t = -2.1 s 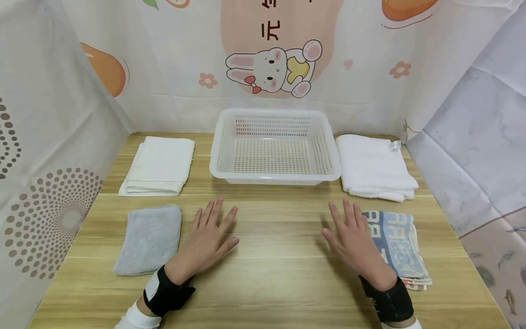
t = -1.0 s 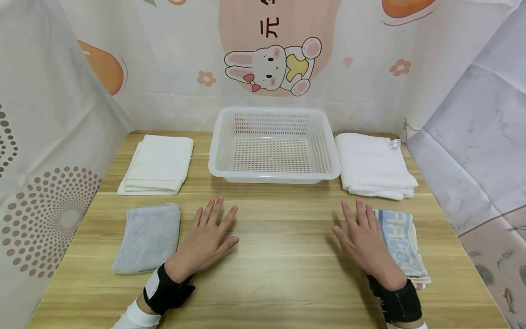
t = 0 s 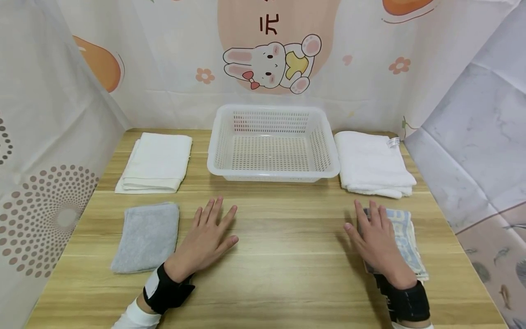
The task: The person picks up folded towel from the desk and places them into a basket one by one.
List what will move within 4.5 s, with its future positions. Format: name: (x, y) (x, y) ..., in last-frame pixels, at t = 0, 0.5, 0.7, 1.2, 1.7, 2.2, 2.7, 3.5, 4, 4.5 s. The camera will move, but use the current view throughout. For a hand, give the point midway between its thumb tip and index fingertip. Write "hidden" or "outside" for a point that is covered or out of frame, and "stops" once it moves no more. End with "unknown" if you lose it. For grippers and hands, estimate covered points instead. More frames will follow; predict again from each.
blue patterned folded towel: (400, 242) (400, 242) (400, 242) (400, 242) (400, 242) (400, 242) (388, 241) (387, 241) stops

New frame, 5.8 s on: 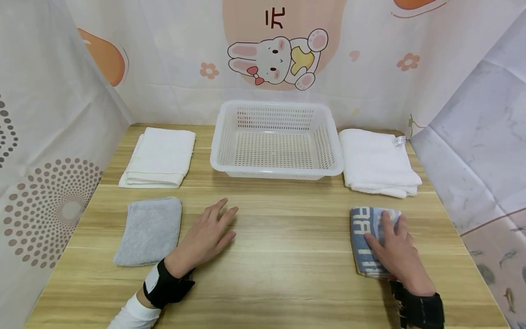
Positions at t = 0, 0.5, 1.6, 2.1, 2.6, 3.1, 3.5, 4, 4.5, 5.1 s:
blue patterned folded towel: (380, 241) (376, 241) (368, 239) (364, 238) (361, 238) stops
right hand: (383, 223) (379, 223) (371, 221) (368, 220) stops

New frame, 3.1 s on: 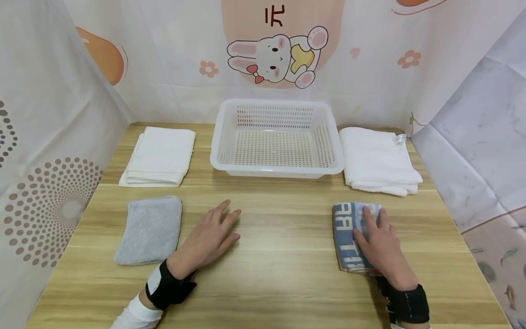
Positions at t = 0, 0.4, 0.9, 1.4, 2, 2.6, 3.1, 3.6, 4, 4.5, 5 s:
blue patterned folded towel: (360, 238) (360, 237) (359, 237) (359, 237) (358, 236) (353, 235) (349, 234) (346, 233) (343, 232) (339, 233) (334, 233)
right hand: (367, 221) (367, 221) (366, 220) (366, 221) (365, 221) (360, 220) (357, 219) (353, 218) (351, 218) (347, 218) (341, 217)

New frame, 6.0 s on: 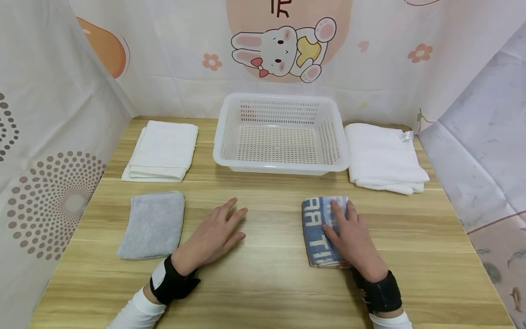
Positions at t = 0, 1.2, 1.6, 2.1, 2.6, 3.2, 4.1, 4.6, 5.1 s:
blue patterned folded towel: (327, 231) (319, 231) (316, 231) (314, 231) (311, 231) (307, 231) (303, 232) (300, 232) (298, 232)
left hand: (249, 224) (253, 225) (254, 226) (254, 226) (254, 227) (257, 228) (262, 230) (265, 232) (267, 233)
right hand: (336, 215) (327, 215) (324, 215) (323, 215) (319, 215) (314, 214) (310, 215) (307, 215) (305, 215)

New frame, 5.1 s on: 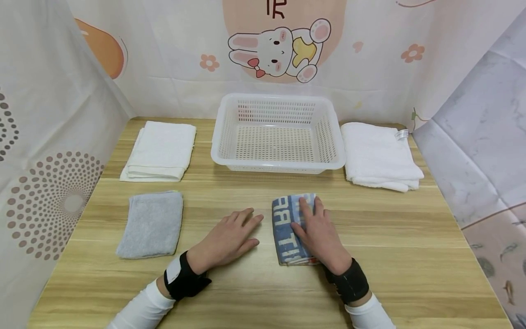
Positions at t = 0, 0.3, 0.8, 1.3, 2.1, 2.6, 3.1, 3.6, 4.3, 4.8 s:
blue patterned folded towel: (296, 229) (296, 229) (295, 229) (290, 228) (287, 228) stops
left hand: (265, 231) (267, 232) (268, 233) (269, 234) (272, 238) (273, 238) (276, 238) (279, 238) stops

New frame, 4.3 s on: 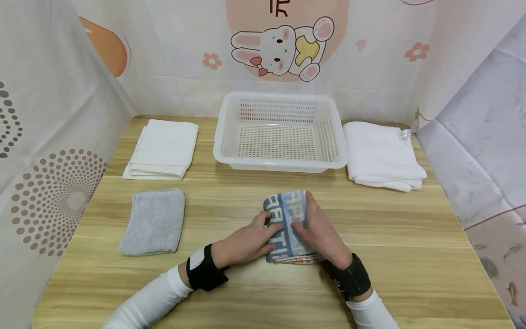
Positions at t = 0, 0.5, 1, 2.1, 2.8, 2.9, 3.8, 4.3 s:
blue patterned folded towel: (288, 227) (287, 225) (290, 211) (292, 124) (280, 127) (280, 128) (281, 135) (280, 139)
left hand: (284, 238) (284, 237) (282, 224) (281, 127) (277, 124) (277, 126) (274, 132) (271, 138)
right hand: (307, 208) (307, 207) (311, 196) (307, 115) (292, 119) (291, 121) (292, 134) (296, 139)

